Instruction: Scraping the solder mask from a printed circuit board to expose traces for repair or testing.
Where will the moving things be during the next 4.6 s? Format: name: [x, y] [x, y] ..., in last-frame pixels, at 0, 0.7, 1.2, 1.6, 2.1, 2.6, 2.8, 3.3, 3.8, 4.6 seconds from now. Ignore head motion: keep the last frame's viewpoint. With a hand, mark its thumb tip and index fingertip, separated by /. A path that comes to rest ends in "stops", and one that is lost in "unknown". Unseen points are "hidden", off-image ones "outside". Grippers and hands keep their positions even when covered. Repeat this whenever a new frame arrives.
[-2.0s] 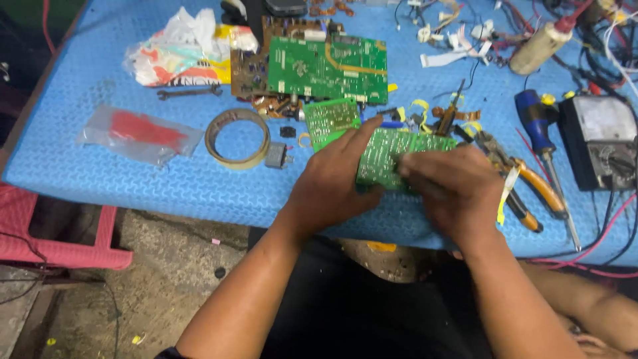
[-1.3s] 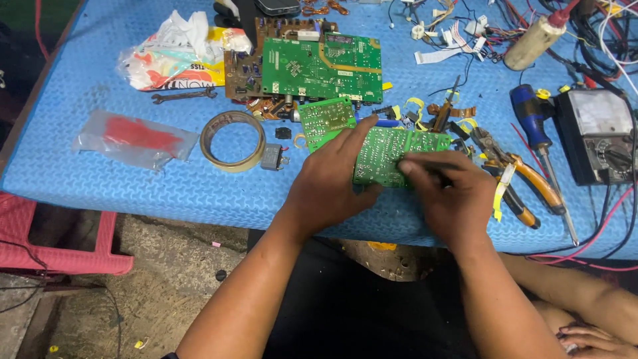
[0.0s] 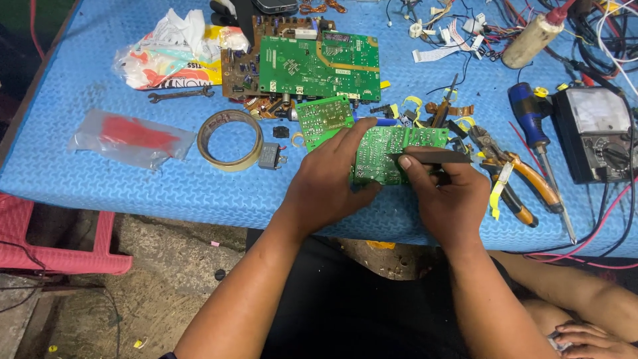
flat metal scraper blade: [431, 157] [422, 177] [421, 176] [422, 179] [421, 179] [409, 184] [417, 180] [414, 180] [415, 183] [419, 181]
right hand: [407, 159]/[415, 151] [401, 161]/[400, 154] [402, 161]/[401, 154] [404, 162]/[400, 158] [405, 163]/[400, 159] [398, 171]/[393, 166] [403, 165]/[401, 162] [398, 164]/[395, 162] [400, 167]/[397, 164] [402, 165]/[401, 162]

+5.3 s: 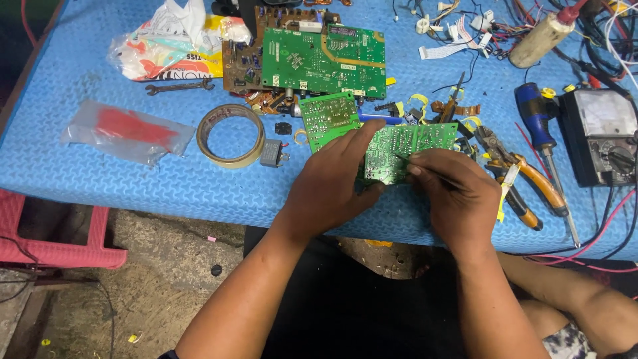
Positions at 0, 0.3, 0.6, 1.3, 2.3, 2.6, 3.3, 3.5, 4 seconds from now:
flat metal scraper blade: [432, 173] [432, 174] [435, 173] [437, 173] [434, 174] [435, 175] [420, 195] [429, 181] [457, 170]
left hand: [378, 183]/[385, 116] [378, 183]/[386, 113] [379, 184]/[387, 114] [380, 184]/[392, 114] [380, 184]/[392, 114] [382, 183]/[391, 114] [382, 185]/[391, 114] [384, 187]/[390, 116] [395, 202]/[393, 126]
right hand: [413, 162]/[414, 157] [411, 162]/[410, 158] [412, 165]/[413, 163] [411, 166]/[415, 162] [414, 166]/[416, 162] [413, 164]/[416, 160] [397, 184]/[398, 177] [408, 168]/[414, 161] [433, 165]/[437, 155]

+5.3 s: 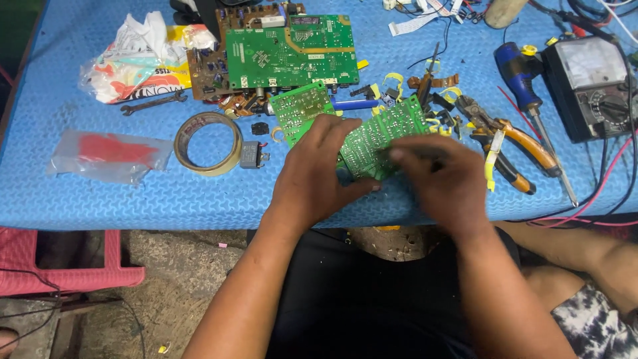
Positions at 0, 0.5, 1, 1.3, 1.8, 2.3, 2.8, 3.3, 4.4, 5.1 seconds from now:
flat metal scraper blade: [419, 154] [447, 156] [442, 166] [425, 174] [421, 184] [417, 190] [426, 185] [422, 190] [449, 174] [446, 143]
left hand: [373, 183]/[359, 121] [376, 187]/[358, 123] [378, 186]/[358, 123] [376, 186]/[360, 119] [380, 196]/[359, 124] [381, 197]/[353, 130] [382, 197]/[355, 131] [382, 198]/[353, 133] [385, 194]/[359, 127] [384, 184]/[362, 120]
right hand: [392, 147]/[394, 140] [421, 153]/[421, 151] [417, 158]/[417, 154] [410, 164]/[410, 159] [405, 174]/[406, 163] [403, 180]/[399, 173] [409, 174]/[404, 165] [406, 178]/[401, 172] [423, 164]/[419, 158] [420, 143]/[422, 138]

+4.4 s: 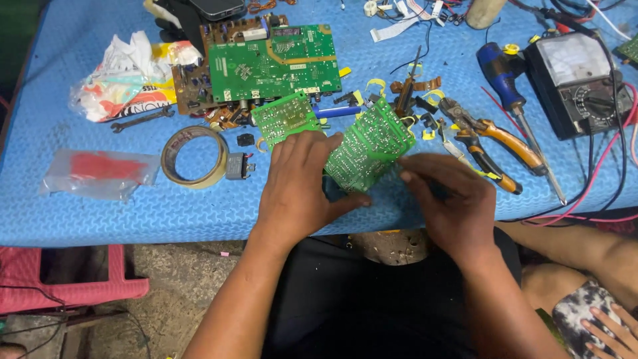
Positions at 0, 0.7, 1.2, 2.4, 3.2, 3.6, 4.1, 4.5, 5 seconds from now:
rectangular green circuit board: [368, 146] [371, 145] [372, 146] [366, 135] [362, 129] [362, 134] stops
flat metal scraper blade: [431, 181] [428, 149] [424, 151] [468, 151] [430, 153] [419, 155] [403, 167] [392, 188] [420, 147]
small square green circuit board: [286, 122] [286, 122] [286, 122] [302, 163] stops
left hand: [370, 202]/[340, 137] [369, 192]/[342, 130] [369, 193]/[343, 131] [345, 120]/[339, 82] [355, 101]/[369, 60] [360, 112]/[369, 74] [356, 127]/[372, 91] stops
right hand: [405, 171]/[401, 165] [403, 150]/[404, 145] [401, 149]/[399, 148] [445, 136]/[446, 122] [416, 150]/[410, 137] [400, 155]/[400, 142] [387, 159]/[376, 156] [377, 176]/[364, 173] [405, 147]/[406, 133]

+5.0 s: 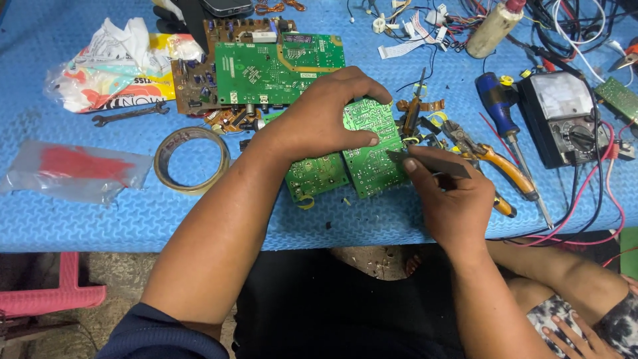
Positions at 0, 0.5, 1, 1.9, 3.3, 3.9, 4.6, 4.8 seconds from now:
flat metal scraper blade: [431, 164] [422, 185] [430, 172] [432, 166] [418, 184] [414, 190] [438, 168] [437, 166]
right hand: [415, 162]/[417, 149] [408, 166]/[403, 156] [414, 170]/[415, 158] [413, 162]/[411, 155] [408, 171]/[404, 162] [397, 178]/[395, 168] [418, 161]/[416, 153] [415, 160]/[412, 155]

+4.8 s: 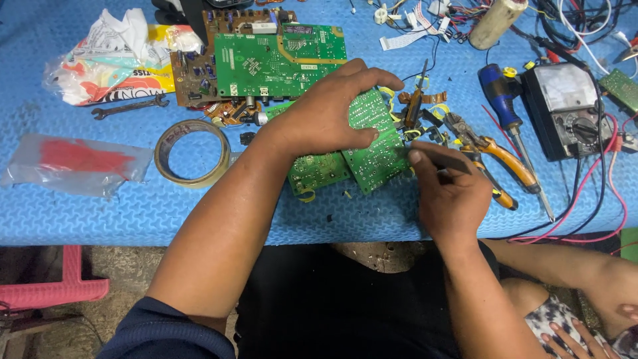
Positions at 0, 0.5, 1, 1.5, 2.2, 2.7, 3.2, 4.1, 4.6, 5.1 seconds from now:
rectangular green circuit board: [374, 140] [372, 140] [373, 140] [374, 141] [394, 143] [394, 144] [382, 149] stops
flat metal scraper blade: [439, 159] [434, 171] [411, 195] [436, 166] [412, 163] [409, 166] [423, 159] [413, 160] [417, 154] [415, 149]
left hand: [372, 135]/[400, 88] [379, 125]/[398, 84] [379, 117]/[396, 84] [383, 107]/[397, 80] [381, 105]/[405, 85] [377, 105]/[405, 79] [378, 116]/[396, 81] stops
right hand: [417, 153]/[414, 147] [414, 158]/[418, 146] [390, 177]/[384, 171] [416, 163]/[417, 150] [402, 158]/[400, 149] [394, 157]/[394, 150] [405, 157]/[409, 146] [393, 156]/[396, 149] [404, 145]/[404, 136] [391, 147]/[396, 139]

